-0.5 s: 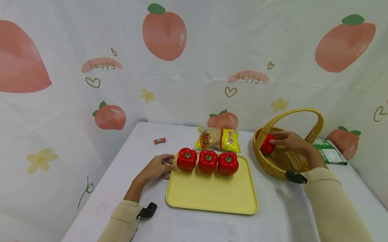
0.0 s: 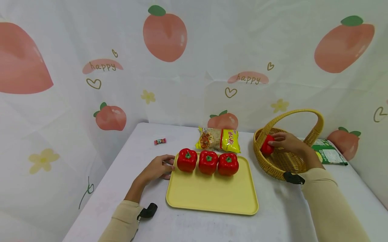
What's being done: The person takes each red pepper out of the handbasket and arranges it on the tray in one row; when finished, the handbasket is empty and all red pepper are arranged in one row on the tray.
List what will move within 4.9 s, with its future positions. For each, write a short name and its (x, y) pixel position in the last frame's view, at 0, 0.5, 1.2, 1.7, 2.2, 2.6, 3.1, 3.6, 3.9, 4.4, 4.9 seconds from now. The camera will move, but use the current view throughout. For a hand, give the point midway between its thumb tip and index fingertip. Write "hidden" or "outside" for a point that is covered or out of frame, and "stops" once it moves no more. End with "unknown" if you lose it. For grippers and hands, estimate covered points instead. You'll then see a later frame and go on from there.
red bell pepper: (267, 145) (268, 144) (276, 146) (279, 150) (280, 150) (276, 151) (265, 156) (256, 159) (253, 161) (249, 164) (248, 165)
right hand: (270, 140) (270, 141) (281, 143) (284, 147) (284, 146) (280, 148) (269, 153) (259, 158) (255, 161) (250, 164) (249, 166)

